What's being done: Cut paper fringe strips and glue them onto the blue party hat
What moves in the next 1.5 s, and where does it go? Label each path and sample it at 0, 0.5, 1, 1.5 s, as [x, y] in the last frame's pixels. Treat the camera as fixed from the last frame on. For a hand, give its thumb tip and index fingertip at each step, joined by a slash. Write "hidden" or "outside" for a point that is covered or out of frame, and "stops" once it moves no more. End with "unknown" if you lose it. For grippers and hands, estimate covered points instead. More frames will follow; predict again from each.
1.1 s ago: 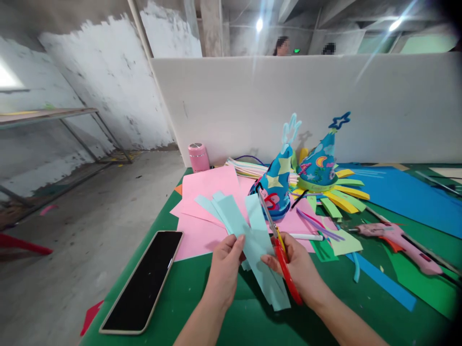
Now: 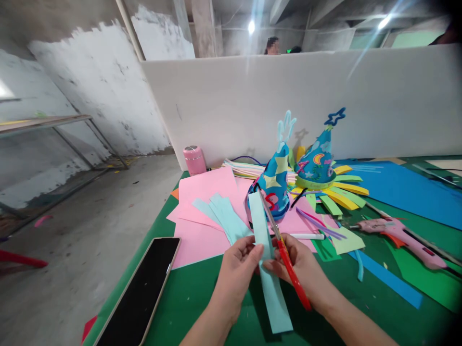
red and yellow scissors: [282, 250] [278, 253] [313, 230] [305, 259]
long light blue paper strips: [267, 261] [258, 265] [263, 235] [269, 269]
left hand: [264, 245]/[263, 245] [258, 254]/[264, 238] [240, 256]/[255, 235] [233, 259]/[257, 240]
right hand: [263, 265]/[270, 248] [262, 276]/[270, 254] [302, 237]/[295, 235] [285, 271]/[292, 262]

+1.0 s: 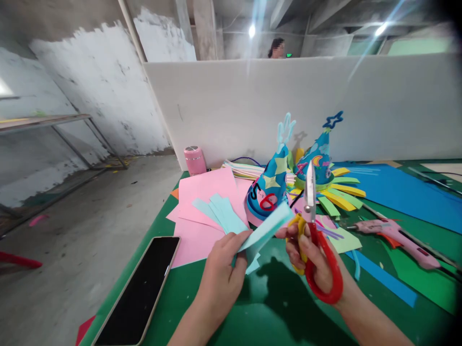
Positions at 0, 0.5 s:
red and yellow scissors: [311, 229] [304, 257]
long light blue paper strips: [263, 234] [268, 267]
right hand: [300, 235]/[293, 233] [283, 269]/[290, 260]

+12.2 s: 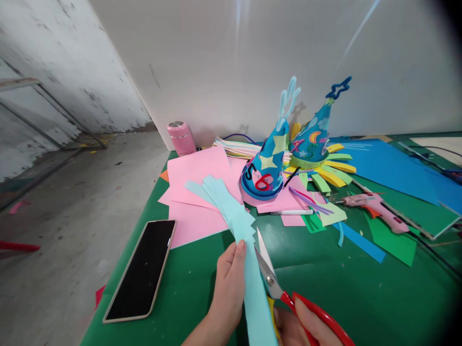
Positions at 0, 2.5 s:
long light blue paper strips: [254, 288] [246, 284]

